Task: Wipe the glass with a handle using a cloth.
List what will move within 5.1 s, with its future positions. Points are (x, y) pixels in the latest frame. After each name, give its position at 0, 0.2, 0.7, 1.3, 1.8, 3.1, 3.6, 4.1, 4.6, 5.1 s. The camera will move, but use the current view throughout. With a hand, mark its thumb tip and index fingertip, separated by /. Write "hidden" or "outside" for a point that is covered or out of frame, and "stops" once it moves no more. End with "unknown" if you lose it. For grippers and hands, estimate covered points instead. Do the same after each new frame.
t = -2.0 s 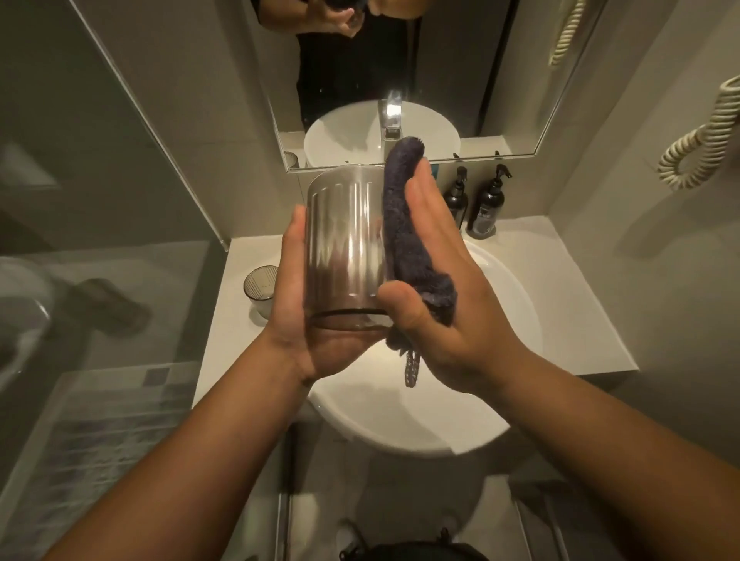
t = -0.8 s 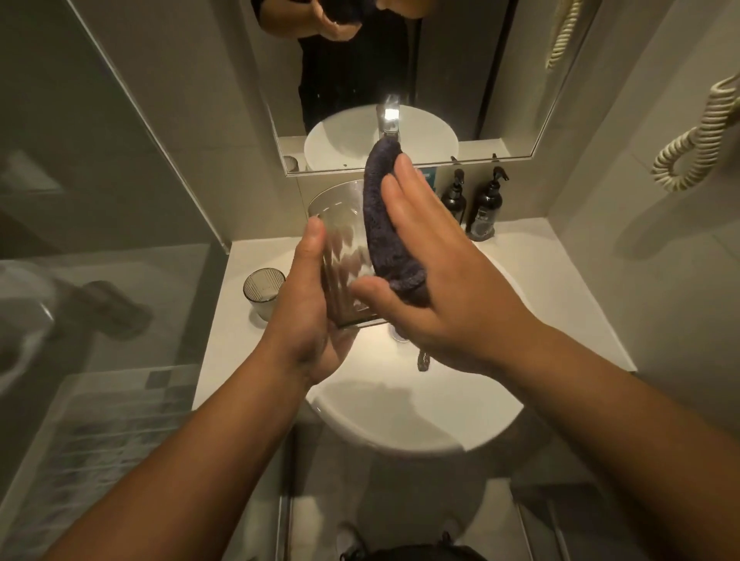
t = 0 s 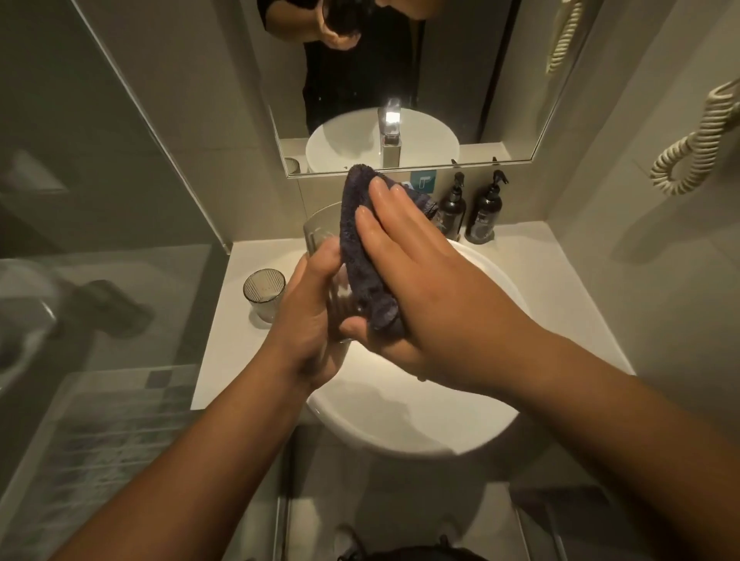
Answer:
clear glass mug with handle: (334, 264) (336, 246) (335, 259) (327, 252) (330, 251) (308, 317) (344, 384) (334, 331) (266, 212) (259, 227)
dark purple cloth: (365, 249) (360, 287) (440, 302) (367, 272) (417, 311) (425, 406) (408, 450) (426, 441) stops
left hand: (347, 241)/(375, 239) (331, 233)/(376, 245) (291, 231)/(350, 238) (306, 223)/(370, 248) (290, 219)/(345, 229) (280, 299)/(294, 300) (355, 391)/(308, 338) (355, 386)/(286, 317) (266, 234)/(237, 194) (260, 244)/(239, 214)
right hand: (344, 326)/(361, 210) (376, 337)/(361, 260) (444, 308)/(426, 293) (375, 317)/(361, 271) (432, 343)/(408, 311) (421, 439)/(411, 408) (397, 541)/(403, 424) (328, 387)/(346, 292) (250, 231)/(273, 194) (247, 241)/(264, 214)

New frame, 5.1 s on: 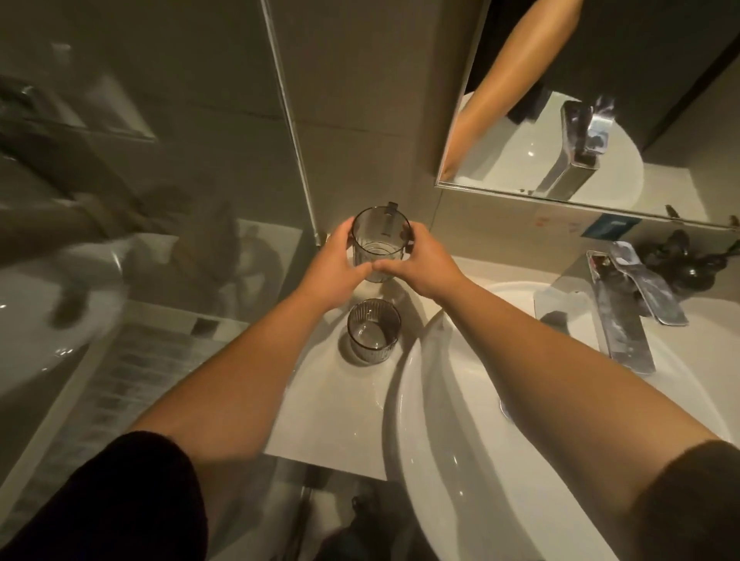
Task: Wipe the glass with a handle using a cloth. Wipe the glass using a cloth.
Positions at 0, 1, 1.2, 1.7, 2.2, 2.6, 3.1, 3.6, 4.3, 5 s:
ribbed smoky glass tumbler: (373, 330) (373, 330) (373, 330) (372, 328) (410, 338) (479, 433) (509, 536) (528, 550) outside outside
dark purple cloth: outside outside outside outside outside outside outside (591, 541) outside outside
left hand: (379, 267)/(359, 219) (369, 276)/(346, 234) (334, 285)/(331, 260) (378, 359)/(353, 301) (429, 376)/(394, 296) (498, 482)/(458, 386) outside/(483, 479) outside/(527, 469) outside/(621, 457) (721, 496)/outside
right hand: (370, 265)/(392, 228) (372, 276)/(394, 244) (389, 272)/(414, 244) (384, 353)/(383, 301) (425, 381)/(437, 306) outside outside outside outside outside

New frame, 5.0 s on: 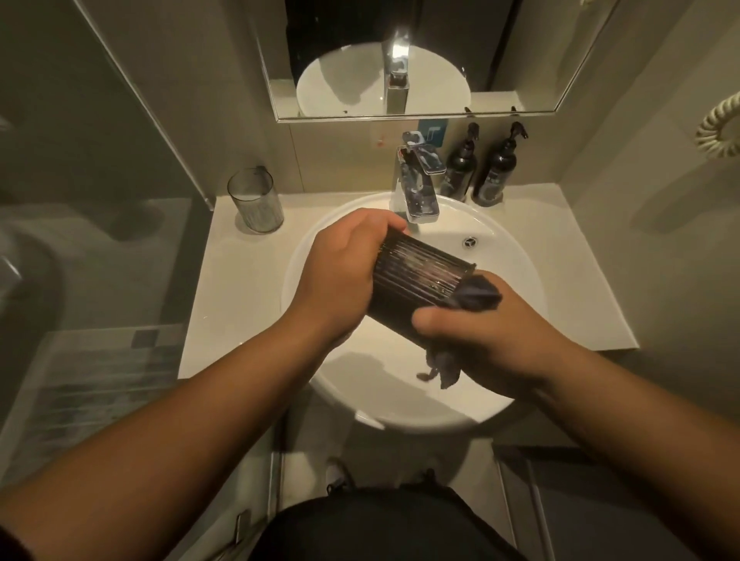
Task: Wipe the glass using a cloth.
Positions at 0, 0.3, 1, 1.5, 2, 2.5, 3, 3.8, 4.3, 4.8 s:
ribbed smoky glass tumbler: (419, 283) (423, 262) (414, 266) (419, 269) (413, 279) (406, 272) (407, 267) (343, 244) (397, 252) (384, 251)
dark purple cloth: (460, 307) (462, 324) (478, 278) (458, 316) (451, 357) (465, 285) (441, 331) (520, 225) (440, 248) (400, 223)
left hand: (378, 216)/(413, 227) (372, 187)/(421, 207) (377, 206)/(408, 193) (381, 192)/(415, 204) (384, 163)/(439, 219) (377, 201)/(412, 214) (389, 198)/(415, 221) (295, 217)/(335, 227) (374, 216)/(420, 226) (369, 198)/(422, 209)
right hand: (416, 325)/(391, 302) (441, 338)/(426, 319) (428, 308)/(394, 272) (406, 333)/(387, 292) (441, 340)/(457, 360) (414, 305)/(389, 269) (412, 325)/(416, 320) (526, 217)/(514, 192) (401, 329)/(421, 206) (388, 263)/(412, 187)

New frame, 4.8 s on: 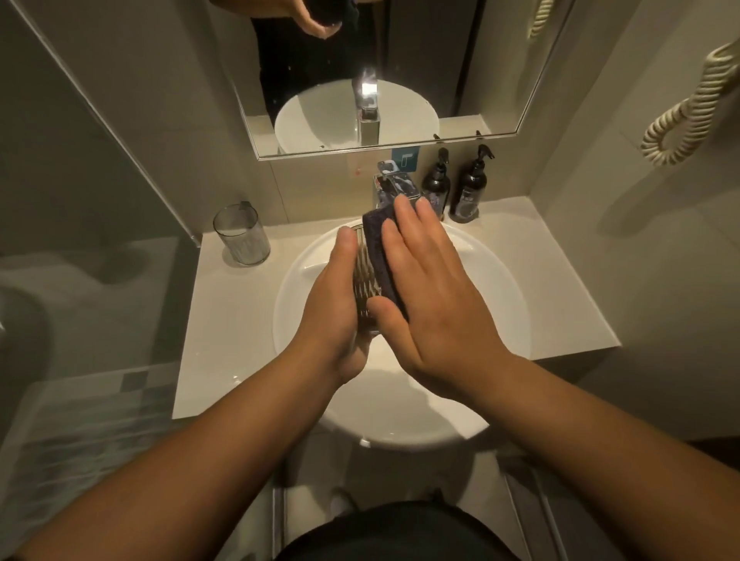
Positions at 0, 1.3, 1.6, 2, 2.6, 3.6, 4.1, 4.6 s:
ribbed smoky glass tumbler: (368, 275) (379, 253) (376, 262) (374, 257) (379, 249) (365, 255) (363, 263) (374, 246)
dark purple cloth: (380, 249) (415, 217) (410, 233) (396, 214) (400, 209) (399, 232) (381, 220) (394, 199)
left hand: (350, 228)/(399, 235) (334, 195)/(382, 219) (337, 205)/(405, 236) (338, 188)/(393, 216) (354, 170)/(390, 206) (319, 199)/(392, 226) (316, 191)/(389, 226) (342, 164)/(391, 200)
right hand: (372, 288)/(388, 216) (414, 230)/(428, 171) (411, 238)/(417, 183) (399, 238)/(413, 178) (404, 228)/(420, 170) (406, 232)/(412, 179) (390, 237)/(392, 176) (397, 219)/(413, 159)

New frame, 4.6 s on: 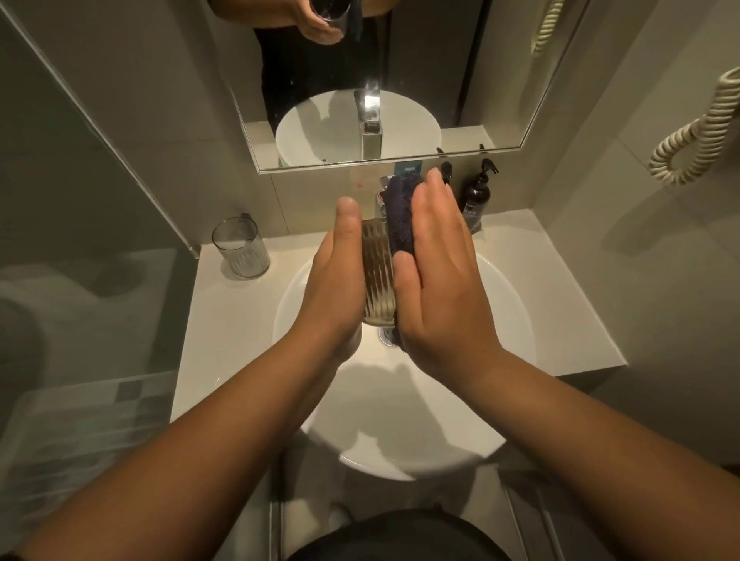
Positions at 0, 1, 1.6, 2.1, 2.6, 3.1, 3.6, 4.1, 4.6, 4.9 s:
ribbed smoky glass tumbler: (378, 272) (381, 272) (332, 250) (352, 275) (341, 272) (330, 262) (311, 301) (358, 417) (384, 500) (364, 461)
dark purple cloth: (400, 226) (429, 255) (348, 269) (378, 310) (380, 244) (364, 278) (405, 388) (401, 432) (438, 463) (438, 463)
left hand: (346, 189)/(396, 223) (335, 202)/(414, 245) (325, 215)/(372, 247) (322, 233)/(375, 267) (311, 235)/(358, 251) (302, 226)/(354, 246) (324, 286)/(287, 254) (383, 434)/(339, 352) (406, 513)/(346, 407) (380, 482)/(317, 367)
right hand: (404, 247)/(420, 184) (430, 246)/(412, 202) (373, 306)/(347, 268) (387, 341)/(362, 316) (408, 280)/(380, 233) (395, 314)/(364, 281) (423, 412)/(407, 394) (391, 472)/(401, 431) (391, 535)/(391, 415) (370, 482)/(369, 374)

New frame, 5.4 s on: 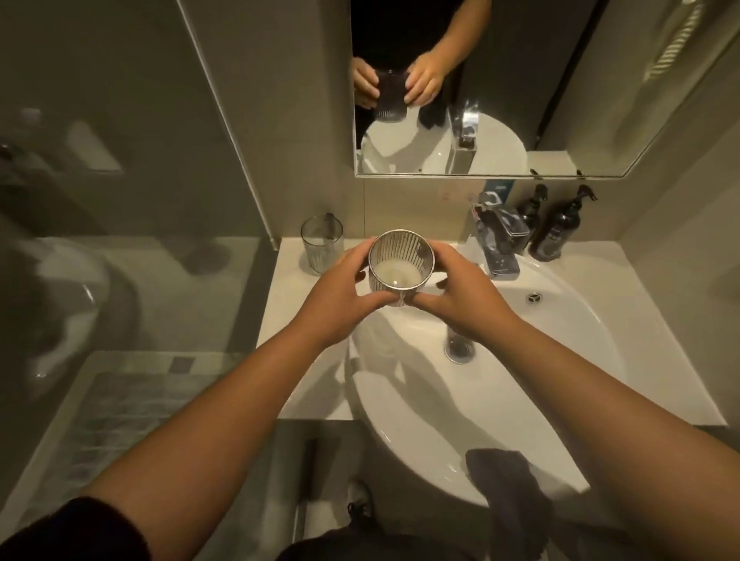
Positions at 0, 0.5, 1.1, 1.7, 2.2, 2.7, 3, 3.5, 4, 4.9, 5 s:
ribbed smoky glass tumbler: (400, 265) (394, 217) (389, 228) stops
left hand: (398, 296)/(384, 237) (401, 237)/(388, 208) (394, 246)/(378, 224) (390, 247)/(374, 221) (390, 249)/(366, 225) (309, 245)/(303, 244) (312, 232)/(302, 233) (302, 229)/(308, 232) (307, 234)/(316, 236) (312, 228)/(325, 233) (313, 228)/(326, 232)
right hand: (397, 298)/(410, 242) (396, 240)/(404, 211) (400, 244)/(403, 228) (400, 246)/(408, 221) (406, 244)/(417, 216) (365, 244)/(367, 232) (327, 240)/(348, 216) (324, 242)/(350, 217) (326, 234)/(353, 230) (331, 239)/(355, 225) (333, 238)/(350, 226)

